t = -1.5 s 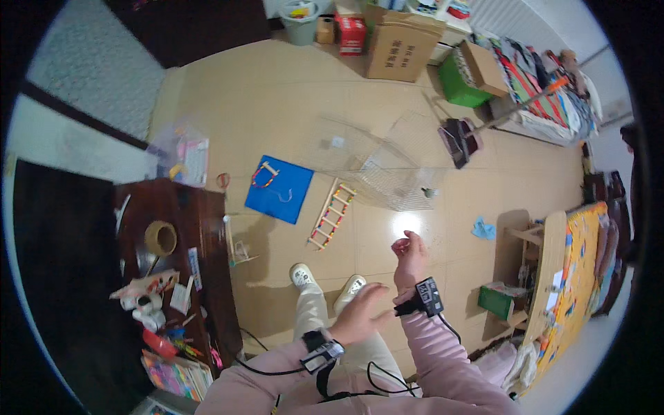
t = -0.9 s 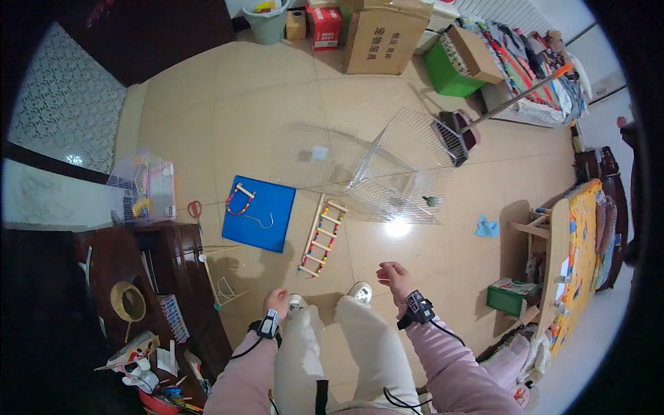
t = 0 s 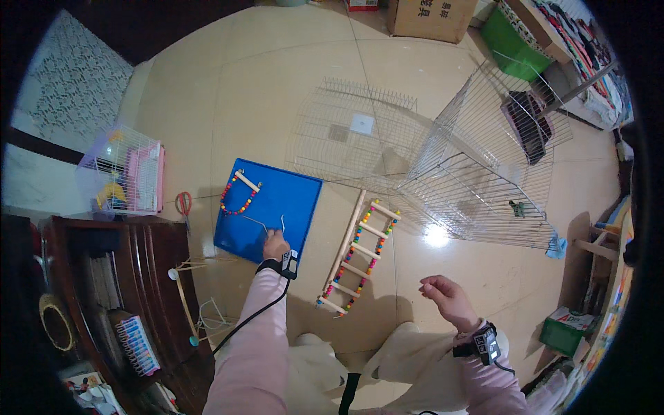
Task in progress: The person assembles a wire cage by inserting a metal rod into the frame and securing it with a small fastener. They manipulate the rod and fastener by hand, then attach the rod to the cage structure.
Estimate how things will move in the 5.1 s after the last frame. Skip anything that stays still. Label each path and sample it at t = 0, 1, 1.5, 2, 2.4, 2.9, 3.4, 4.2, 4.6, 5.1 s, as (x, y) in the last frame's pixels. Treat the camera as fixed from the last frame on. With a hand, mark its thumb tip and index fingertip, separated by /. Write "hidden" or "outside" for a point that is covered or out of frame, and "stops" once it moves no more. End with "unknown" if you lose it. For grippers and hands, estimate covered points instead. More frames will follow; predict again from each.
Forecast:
metal hook rod: (269, 228) (369, 268) (487, 300) (483, 361) (481, 410) (485, 383) (497, 367) (476, 357) (465, 352) (448, 348)
wire cage roof panel with metal plate: (358, 133) (358, 133) (358, 133) (347, 126) (351, 122) (313, 242) (444, 377) (484, 378) stops
left hand: (283, 241)/(279, 235) (358, 255)/(362, 244) (282, 168)/(272, 157) (282, 129)/(277, 132) (294, 97)/(289, 103) (195, 155)/(190, 173) (375, 327)/(363, 334) (412, 369)/(406, 367) (416, 381)/(412, 376) (419, 394)/(417, 387)
right hand: (426, 287)/(422, 284) (370, 274)/(367, 277) (470, 301)/(456, 308) (460, 355)/(447, 356) (474, 386)/(460, 383) (487, 365)/(478, 362) (498, 357)/(492, 353) (478, 351)/(472, 347) (463, 349)/(455, 345) (448, 343)/(442, 342)

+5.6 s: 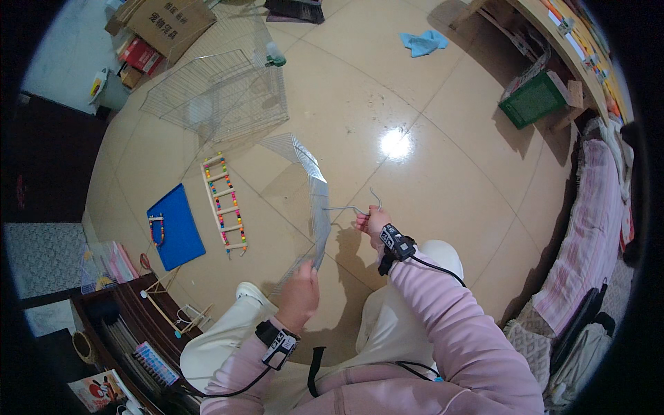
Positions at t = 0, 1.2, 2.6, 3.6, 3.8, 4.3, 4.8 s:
metal hook rod: (353, 209) (326, 195) (206, 291) (194, 330) (199, 358) outside outside
wire cage roof panel with metal plate: (315, 210) (289, 227) hidden hidden hidden hidden hidden
left hand: (315, 271)/(312, 265) (270, 271)/(263, 265) outside unknown
right hand: (372, 206)/(368, 206) (340, 192)/(337, 194) (207, 274)/(208, 279) (191, 318)/(194, 322) (194, 349)/(198, 351) outside outside

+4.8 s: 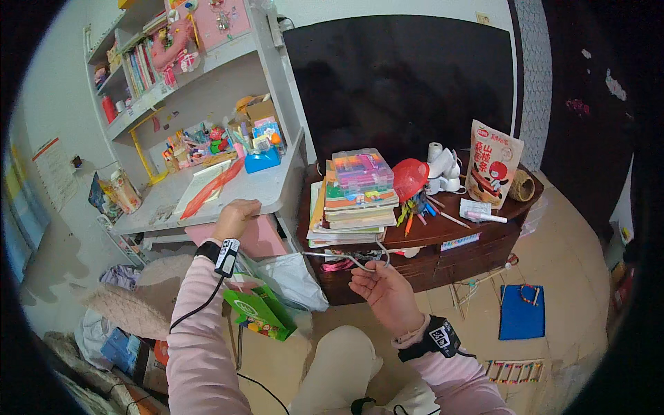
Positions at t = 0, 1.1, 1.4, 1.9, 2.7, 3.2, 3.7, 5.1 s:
metal hook rod: (351, 258) (493, 296) (519, 348) (522, 398) (504, 412) outside stops
small metal nut: hidden (441, 283) (491, 325) (511, 380) (502, 388) (503, 395) (501, 391) (496, 399)
left hand: (252, 213)/(256, 208) (436, 281)/(440, 275) (491, 323)/(496, 317) (510, 382)/(516, 378) (504, 385)/(505, 387) (503, 395)/(505, 395) (500, 391)/(502, 392) (494, 398)/(498, 398)
right hand: (383, 265)/(371, 266) (508, 311)/(503, 311) (523, 366)/(519, 363) outside/(516, 412) outside outside outside outside

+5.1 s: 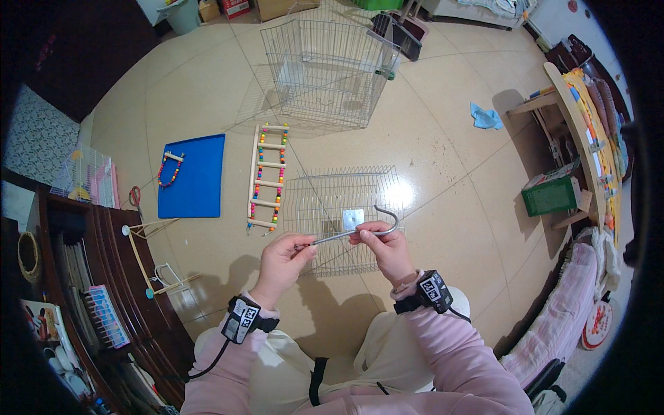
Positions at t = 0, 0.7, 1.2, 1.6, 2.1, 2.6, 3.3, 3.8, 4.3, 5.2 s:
left hand: (312, 250)/(313, 240) (305, 236)/(312, 235) (312, 244)/(313, 242) (313, 250)/(313, 240) (314, 251)/(310, 247) (313, 250)/(312, 240) (315, 248)/(315, 249) (316, 250)/(314, 249) (315, 247)/(319, 262) (319, 254)/(315, 246)

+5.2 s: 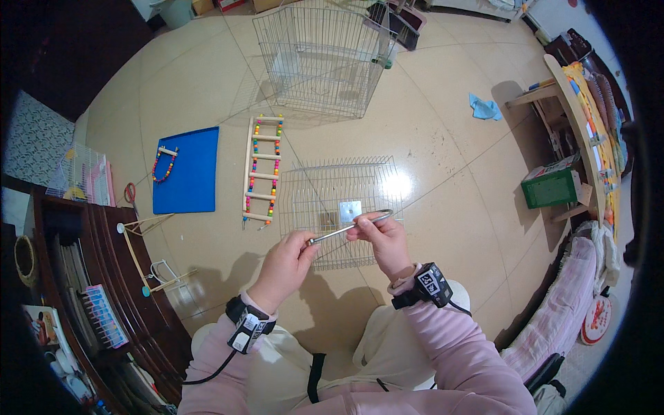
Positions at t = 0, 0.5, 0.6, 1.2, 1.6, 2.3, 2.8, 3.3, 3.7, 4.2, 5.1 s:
metal hook rod: (353, 227) (352, 227) (352, 228) (357, 217) (336, 222) (327, 225) (335, 217) (329, 224) (352, 213) stops
small metal nut: hidden hidden hidden hidden (324, 260) (336, 243) (345, 231) (328, 228) (316, 225) (308, 219) (311, 220)
left hand: (317, 248)/(312, 241) (315, 252)/(309, 247) (316, 253)/(312, 247) (297, 235)/(307, 249) (314, 234)/(335, 238) (324, 234)/(349, 230) (338, 239)/(340, 234) (344, 238)/(340, 232) (315, 229)/(312, 226) (304, 221)/(307, 219) (305, 224)/(308, 215)
right hand: (363, 220)/(357, 220) (360, 221)/(353, 222) (360, 221)/(353, 222) (371, 213)/(361, 213) (355, 220)/(337, 219) (349, 223)/(331, 222) (357, 215)/(336, 211) (350, 222)/(331, 218) (363, 210)/(351, 206) stops

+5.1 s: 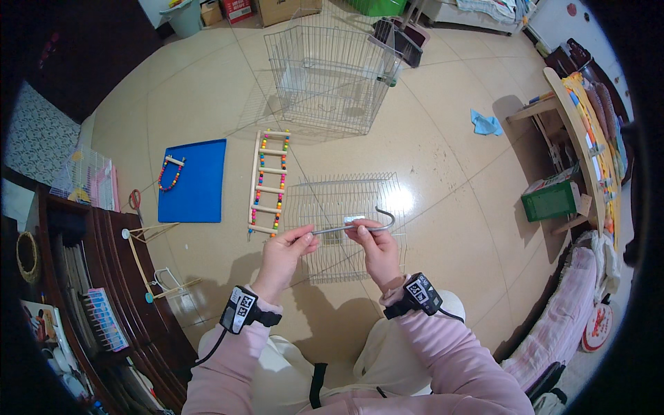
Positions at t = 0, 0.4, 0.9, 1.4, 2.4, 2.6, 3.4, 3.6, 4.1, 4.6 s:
metal hook rod: (353, 227) (351, 229) (349, 232) (347, 239) (346, 241) (345, 242) (345, 241) (343, 241) (345, 241) (348, 239)
small metal nut: (313, 233) (311, 234) (308, 237) (309, 241) (305, 246) (307, 248) (309, 247) (302, 250) (310, 249) (312, 248)
left hand: (307, 236)/(310, 228) (305, 236)/(308, 233) (307, 242)/(307, 233) (306, 244)/(308, 237) (302, 249)/(302, 243) (303, 249)/(298, 252) (305, 248)/(303, 258) (305, 253)/(303, 249) (306, 253)/(303, 255) (310, 252)/(308, 257)
right hand: (361, 229)/(354, 222) (359, 231)/(351, 225) (360, 229)/(351, 227) (357, 230)/(348, 237) (355, 231)/(347, 237) (353, 234)/(345, 238) (351, 234)/(344, 236) (351, 233)/(344, 238) (353, 233)/(346, 237) (357, 232)/(348, 235)

